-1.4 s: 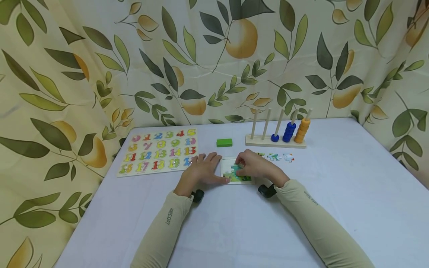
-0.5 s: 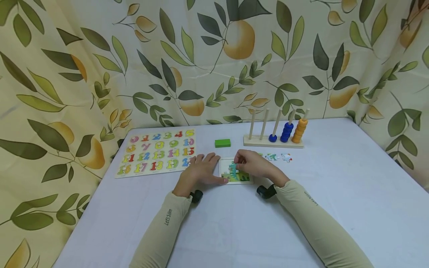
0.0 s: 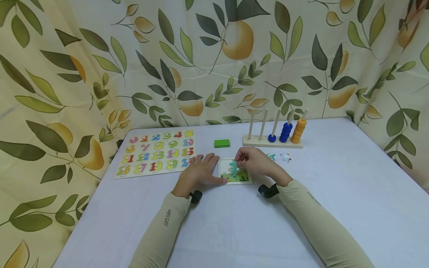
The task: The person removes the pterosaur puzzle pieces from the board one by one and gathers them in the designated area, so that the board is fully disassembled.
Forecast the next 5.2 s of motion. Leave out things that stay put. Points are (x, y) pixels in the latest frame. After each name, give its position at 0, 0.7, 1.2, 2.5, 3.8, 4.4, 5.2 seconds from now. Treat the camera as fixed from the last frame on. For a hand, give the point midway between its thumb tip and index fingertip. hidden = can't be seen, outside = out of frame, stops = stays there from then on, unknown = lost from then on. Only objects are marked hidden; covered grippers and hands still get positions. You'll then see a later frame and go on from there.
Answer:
teal pterosaur body puzzle piece: (233, 167) (257, 157) (268, 158) (273, 166) hidden hidden hidden
right hand: (245, 162) (267, 154) (279, 156) (282, 161) (249, 170) stops

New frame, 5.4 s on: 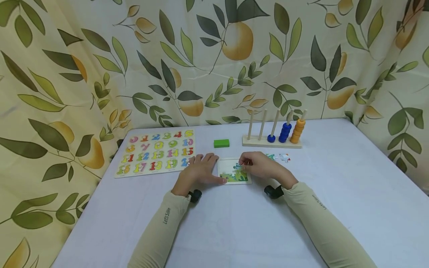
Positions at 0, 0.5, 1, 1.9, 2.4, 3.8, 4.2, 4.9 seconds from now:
teal and pale green edge puzzle piece: (239, 167) (241, 160) (261, 158) (287, 164) (287, 167) hidden hidden (288, 167)
right hand: (249, 166) (252, 159) (273, 156) (297, 160) (296, 164) (272, 159) (246, 161) (235, 171)

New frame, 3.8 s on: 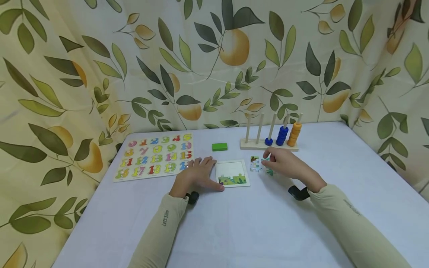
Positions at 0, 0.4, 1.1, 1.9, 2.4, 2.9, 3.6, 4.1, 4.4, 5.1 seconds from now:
green and purple corner puzzle piece: (223, 181) (223, 181) (223, 181) (223, 180) (224, 179) (230, 174) (248, 171) (256, 174) stops
right hand: (270, 161) (243, 164) (233, 174) (233, 177) (232, 173) (240, 167) (255, 164) (263, 169) stops

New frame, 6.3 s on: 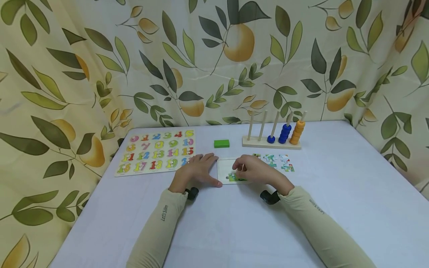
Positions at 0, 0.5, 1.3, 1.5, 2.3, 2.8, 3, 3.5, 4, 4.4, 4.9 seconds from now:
green and teal edge puzzle piece: (233, 177) (233, 178) (232, 177) (234, 176) (263, 168) (273, 169) (273, 174) (273, 178) stops
right hand: (243, 172) (241, 178) (242, 173) (243, 171) (273, 164) (283, 166) (283, 170) (283, 174) (284, 176) stops

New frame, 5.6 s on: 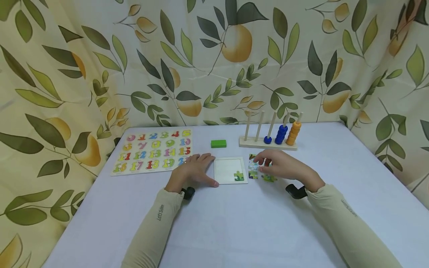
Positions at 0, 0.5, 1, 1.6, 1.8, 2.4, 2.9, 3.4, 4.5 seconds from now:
green leafy corner puzzle piece: (239, 176) (239, 176) (238, 176) (239, 175) (239, 175) (239, 176) (241, 175) (249, 175) (281, 174)
right hand: (263, 166) (248, 166) (244, 175) (243, 178) (244, 178) (246, 173) (248, 171) (256, 170) (288, 168)

